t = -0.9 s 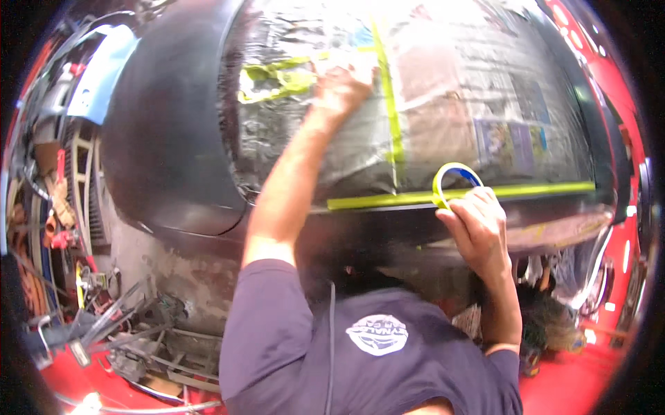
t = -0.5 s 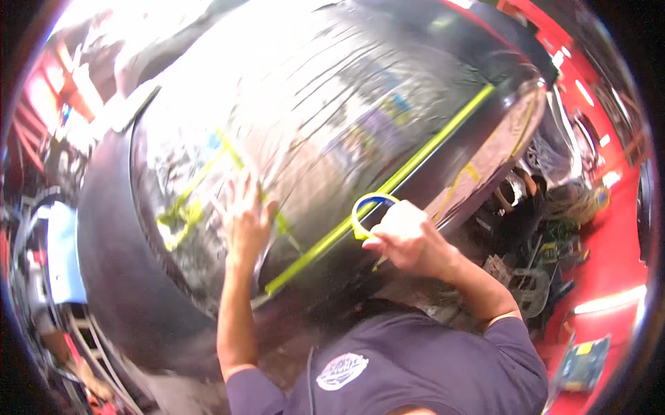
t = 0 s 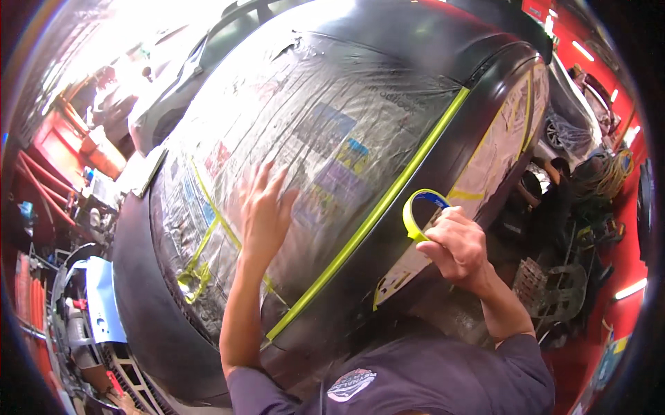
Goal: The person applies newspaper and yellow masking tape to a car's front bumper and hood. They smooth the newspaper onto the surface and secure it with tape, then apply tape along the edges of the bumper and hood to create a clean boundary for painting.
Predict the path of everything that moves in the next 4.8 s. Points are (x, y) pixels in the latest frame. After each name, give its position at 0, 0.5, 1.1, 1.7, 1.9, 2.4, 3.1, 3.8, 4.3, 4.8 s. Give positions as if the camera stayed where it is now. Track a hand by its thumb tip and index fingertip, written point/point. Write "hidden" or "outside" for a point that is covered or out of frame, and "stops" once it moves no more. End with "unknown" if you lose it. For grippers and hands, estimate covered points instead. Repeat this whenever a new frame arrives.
roll of yellow masking tape: (427, 215) (481, 136) (538, 163) (516, 133) (524, 144) (528, 147) (518, 148) (518, 149) (526, 159) (531, 168)
left hand: (294, 193)/(283, 170) (290, 80)/(280, 75) (279, 54)/(275, 54) (276, 48)/(274, 50) (291, 46)/(285, 50) (303, 48)/(302, 43) (331, 52)/(331, 49) (426, 79)/(407, 71) (420, 84)/(405, 80) (418, 83)/(412, 79)
right hand: (417, 249)/(429, 239) (480, 164)/(488, 153) (541, 177)/(540, 177) (518, 153)/(520, 149) (526, 161)/(527, 161) (529, 166)/(528, 161) (520, 167)/(520, 162) (521, 170)/(521, 165) (525, 181)/(530, 176) (527, 190)/(533, 185)

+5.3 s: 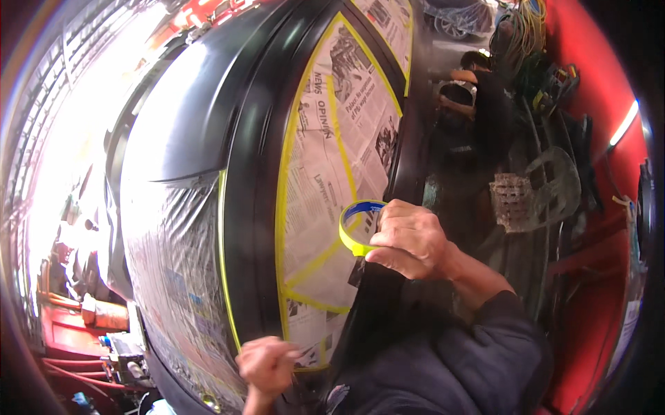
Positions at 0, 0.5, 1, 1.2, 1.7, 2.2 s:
roll of yellow masking tape: (365, 227) (373, 250) (376, 353) (368, 357) (358, 381) (361, 378)
left hand: (294, 344)/(293, 345) (370, 357)/(381, 343) (370, 356)/(371, 350) (365, 362)/(366, 353) (353, 385)/(358, 380) (358, 384)/(361, 381)
right hand: (367, 261)/(377, 249) (380, 257)/(383, 254) (369, 347)/(384, 345) (346, 351)/(349, 344) (301, 314)/(290, 265) (299, 317)/(284, 277)

